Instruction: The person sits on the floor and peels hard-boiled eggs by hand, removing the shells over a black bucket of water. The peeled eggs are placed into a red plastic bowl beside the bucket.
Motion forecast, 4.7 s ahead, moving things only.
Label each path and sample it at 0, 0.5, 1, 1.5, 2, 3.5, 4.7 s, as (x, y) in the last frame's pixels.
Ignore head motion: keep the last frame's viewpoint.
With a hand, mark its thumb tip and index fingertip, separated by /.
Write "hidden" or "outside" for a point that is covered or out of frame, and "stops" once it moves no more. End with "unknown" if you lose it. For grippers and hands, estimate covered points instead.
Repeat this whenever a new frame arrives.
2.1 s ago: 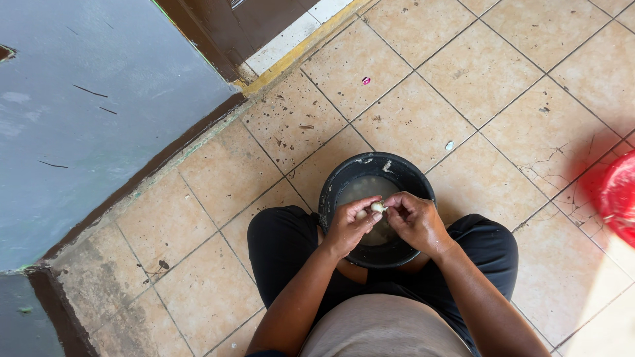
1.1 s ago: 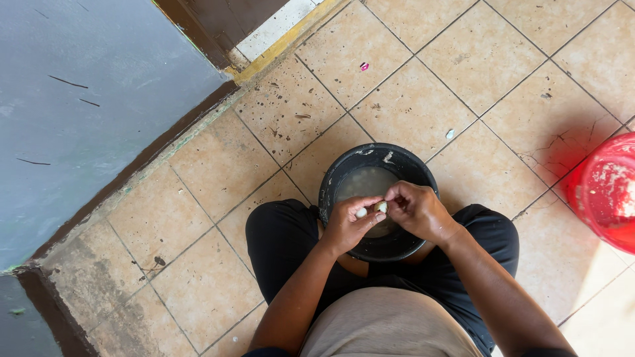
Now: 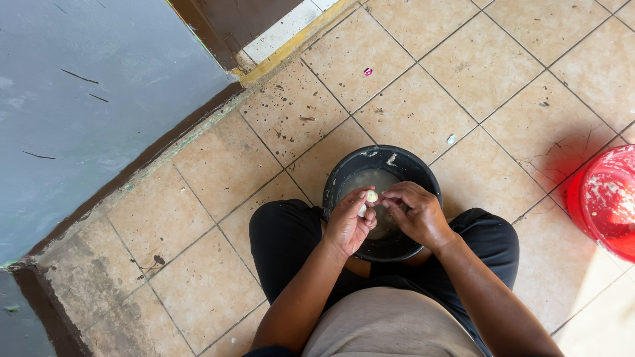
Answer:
small boiled egg: (372, 196) (376, 194) (381, 198) (384, 199) (378, 205) (377, 203) (389, 202)
small boiled egg: (362, 210) (362, 209) (363, 208) hidden hidden (365, 209) (379, 216)
left hand: (363, 194)/(372, 189) (369, 199)/(378, 191) (381, 206)/(383, 191) (378, 203)/(387, 196) (378, 202)/(383, 199) (379, 206)/(382, 194) (391, 202)/(393, 189)
right hand: (389, 204)/(387, 194) (394, 197)/(392, 190) (390, 202)/(386, 191) (391, 199)/(390, 196) (401, 201)/(396, 196) (391, 203)/(388, 197) (409, 186)/(395, 185)

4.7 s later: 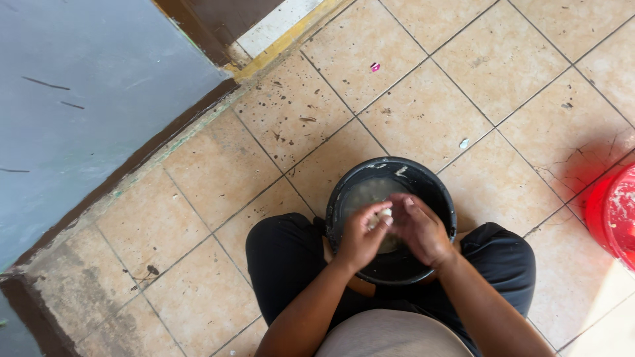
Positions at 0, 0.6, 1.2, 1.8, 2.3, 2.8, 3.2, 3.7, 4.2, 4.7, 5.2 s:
red plastic bowl: (620, 215) (620, 215) outside (432, 136) (444, 137) stops
small boiled egg: (386, 213) (589, 204) (443, 176) stops
small boiled egg: (374, 222) (396, 193) (417, 165) stops
left hand: (390, 218)/(391, 203) (377, 216)/(376, 200) (372, 201)/(374, 189) (359, 199)/(358, 189) (359, 200)/(361, 189) (378, 216)/(379, 204) (390, 223)/(390, 208) (402, 230)/(401, 213) (391, 223)/(395, 209) (383, 221)/(390, 211) (387, 224)/(389, 218)
right hand: (408, 201)/(393, 198) (593, 199)/(585, 201) (563, 210)/(566, 203) (429, 202)/(418, 185) (388, 240)/(384, 233) (384, 223)/(378, 213) (394, 214)/(388, 211) (410, 220)/(411, 214) (409, 219)/(407, 215) (420, 222)/(416, 213) (403, 228)/(406, 222)

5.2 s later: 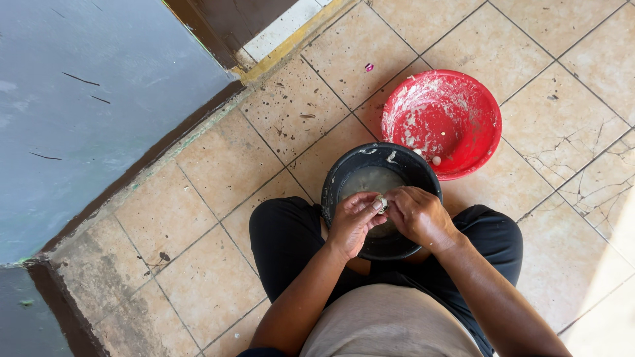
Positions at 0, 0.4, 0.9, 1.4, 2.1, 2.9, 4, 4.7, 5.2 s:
left hand: (378, 203)/(381, 198) (377, 208)/(388, 198) (374, 207)/(380, 200) (387, 220)/(386, 208) (381, 215)/(389, 203) (375, 209)/(383, 202) (379, 209)/(376, 205) (382, 212)/(384, 208) (386, 217)/(390, 205)
right hand: (390, 204)/(392, 198) (397, 205)/(394, 199) (403, 205)/(399, 199) (393, 208)/(392, 203) (399, 210)/(399, 205) (393, 209)/(390, 203) (386, 212)/(387, 206) (395, 210)/(395, 206) (399, 214)/(398, 210)

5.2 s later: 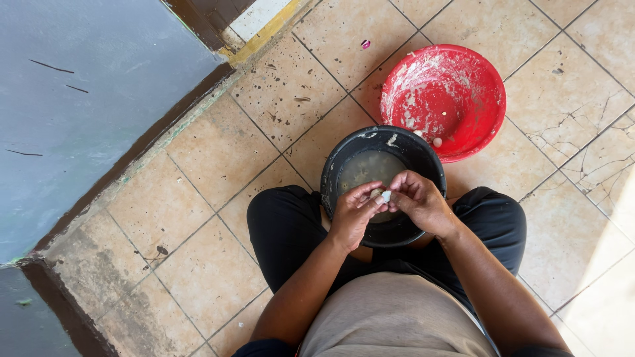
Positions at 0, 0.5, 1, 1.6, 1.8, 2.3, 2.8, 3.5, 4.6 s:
small boiled egg: (383, 196) (374, 195) (373, 192) (376, 195) (378, 195) (404, 149) (437, 91) stops
left hand: (380, 198)/(383, 185) (369, 192)/(381, 186) (372, 190)/(380, 183) (374, 192)/(384, 186) (372, 194)/(382, 183) (375, 191)/(369, 170) (348, 172)/(351, 162) (353, 175)/(354, 166) (385, 188)/(387, 165)
right hand: (393, 194)/(392, 190) (387, 200)/(386, 192) (376, 193)/(378, 186) (383, 191)/(386, 186) (398, 178)/(396, 173) (436, 165)/(435, 162) (441, 140)/(443, 136) (390, 201)/(387, 195) (384, 186)/(387, 175)

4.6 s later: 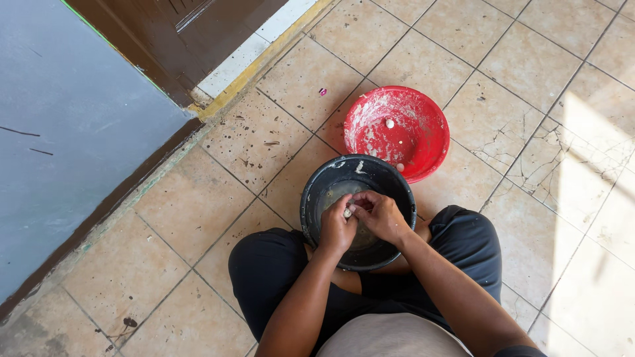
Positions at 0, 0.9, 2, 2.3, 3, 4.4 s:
small boiled egg: (348, 211) (357, 207) (366, 200) (363, 204) (359, 201) (357, 201)
left hand: (353, 212)/(350, 191) (364, 207)/(362, 189) (358, 203)/(358, 199) (361, 205)/(363, 198) (360, 206)/(359, 197) (356, 207)/(356, 195)
right hand: (352, 208)/(353, 199) (365, 205)/(364, 195) (367, 205)/(367, 197) (364, 208)/(361, 202) (365, 201)/(365, 195) (371, 195)/(368, 192)

